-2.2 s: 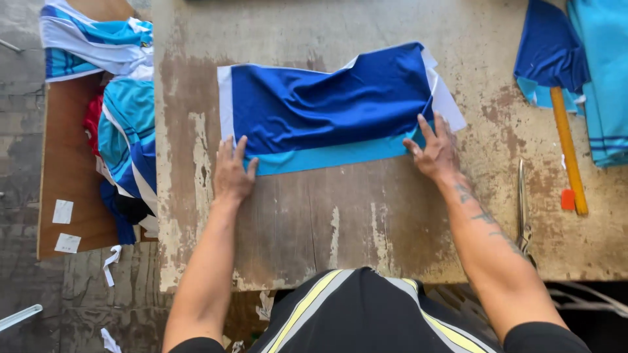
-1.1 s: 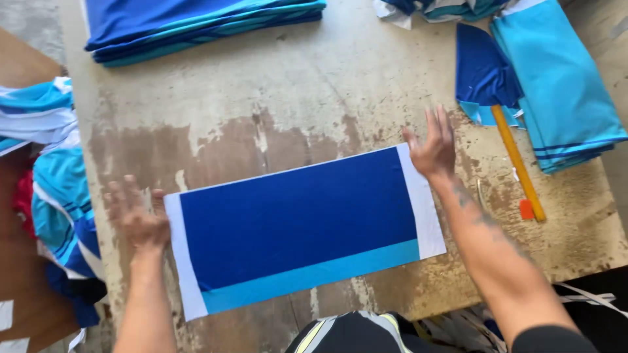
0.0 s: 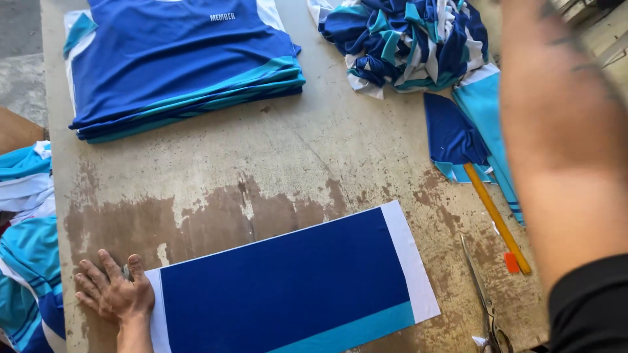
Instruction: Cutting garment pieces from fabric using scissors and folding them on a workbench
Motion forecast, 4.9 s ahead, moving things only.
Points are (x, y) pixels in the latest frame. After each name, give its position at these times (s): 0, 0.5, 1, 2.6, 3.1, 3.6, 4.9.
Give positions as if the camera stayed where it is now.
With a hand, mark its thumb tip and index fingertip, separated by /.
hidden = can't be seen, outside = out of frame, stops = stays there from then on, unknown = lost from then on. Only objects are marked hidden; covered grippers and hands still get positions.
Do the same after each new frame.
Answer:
blue fabric panel with turquoise stripe and white ends: hidden (396, 32) (339, 23) outside outside (296, 279) (276, 330)
left hand: (132, 255)/(98, 252) (134, 270)/(98, 266) (224, 291)/(127, 270) outside outside outside outside
right hand: (423, 1)/outside (410, 96)/(423, 99) (397, 202)/(387, 188) unknown

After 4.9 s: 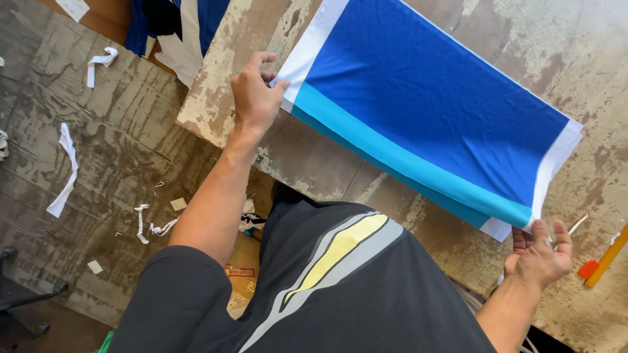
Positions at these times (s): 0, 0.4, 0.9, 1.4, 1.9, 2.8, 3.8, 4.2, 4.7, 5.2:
blue fabric panel with turquoise stripe and white ends: (422, 113) (422, 111) (421, 115) (433, 114) (426, 116) (427, 117) (431, 120) (434, 124) stops
left hand: (287, 84)/(274, 59) (288, 98)/(277, 76) (287, 96)/(283, 79) (288, 96)/(283, 81) (289, 96)/(284, 82) outside (344, 19)/(346, 9) (313, 118)/(322, 89) (312, 118)/(312, 116) (313, 125)/(312, 122)
right hand: (538, 220)/(555, 224) (505, 224)/(519, 228) (524, 224)/(541, 226) (556, 214)/(571, 214) (511, 230)/(523, 234) unknown

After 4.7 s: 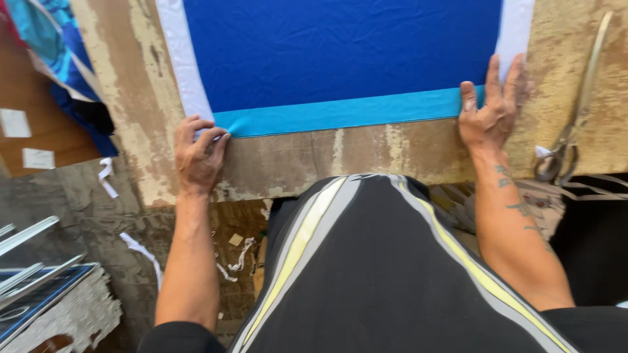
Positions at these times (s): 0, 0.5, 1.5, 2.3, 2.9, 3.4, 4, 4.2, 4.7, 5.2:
left hand: (226, 133)/(223, 132) (231, 139)/(227, 138) (222, 136)/(217, 136) (240, 132)/(198, 88) (203, 130)/(198, 136) (243, 66)/(203, 27) outside outside outside unknown
right hand: (467, 80)/(498, 53) (475, 81)/(511, 57) (503, 105)/(509, 112) (443, 84)/(478, 44) (440, 83)/(479, 43) (435, 47)/(477, 0) outside outside unknown

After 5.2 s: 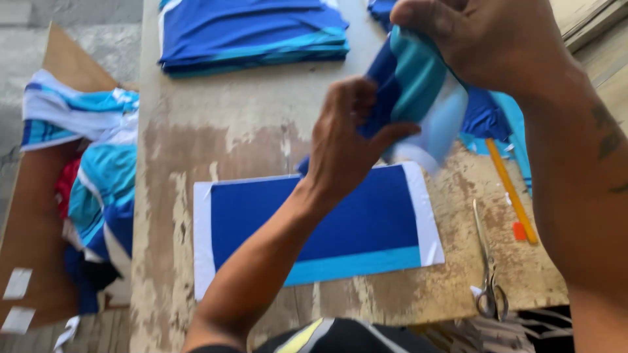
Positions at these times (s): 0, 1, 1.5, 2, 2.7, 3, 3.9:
blue fabric panel with turquoise stripe and white ends: (411, 55) (353, 221) (333, 145) (316, 188) (314, 221) stops
left hand: (407, 133)/(369, 99) (155, 258)/(166, 235) (146, 156)/(152, 149) (201, 247)/(200, 234) (202, 282)/(183, 272) (200, 283)/(181, 274) (201, 287)/(186, 280)

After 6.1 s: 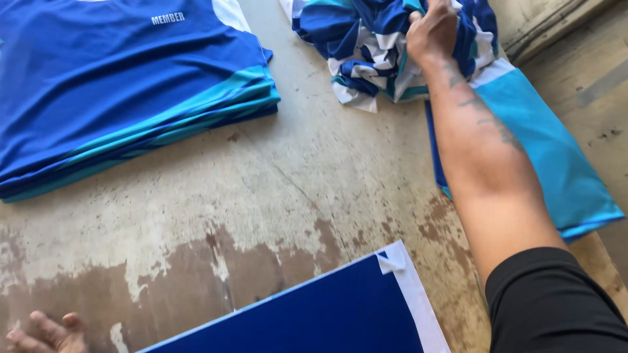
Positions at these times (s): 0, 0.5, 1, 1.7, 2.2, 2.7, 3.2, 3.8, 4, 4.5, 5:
blue fabric panel with turquoise stripe and white ends: (402, 18) (401, 142) outside outside outside outside (275, 298) (275, 327) (290, 329) (293, 351) outside
left hand: (71, 310)/(27, 313) (73, 300)/(35, 306) outside outside outside outside outside outside outside outside outside

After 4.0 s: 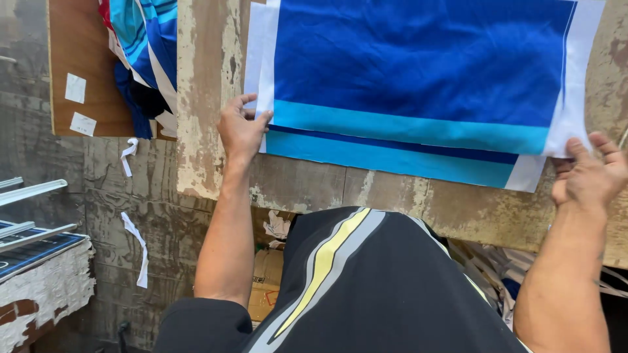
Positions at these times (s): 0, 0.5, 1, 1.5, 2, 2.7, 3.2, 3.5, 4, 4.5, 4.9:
blue fabric panel with turquoise stripe and white ends: (420, 71) (410, 93) (401, 103) (395, 102) (389, 103) (403, 107) (401, 95) (403, 100) (405, 94) (413, 100) (411, 100)
left hand: (271, 112)/(253, 95) (256, 127)/(236, 111) (255, 136)/(240, 120) (257, 138)/(241, 127) (257, 139)/(244, 129) (256, 144)/(245, 133) (253, 108)/(244, 95) (313, 64)/(301, 34) (306, 76)/(281, 37) (257, 138)/(251, 140) (256, 136)/(250, 141)
right hand: (571, 137)/(597, 137) (566, 158)/(587, 159) (557, 175)/(578, 175) (542, 176)/(560, 178) (542, 175)/(560, 176) (542, 174)/(559, 178) (553, 155)/(578, 156) (517, 83)/(532, 73) (494, 94)/(531, 61) (474, 116)/(506, 82) (475, 116)/(507, 83)

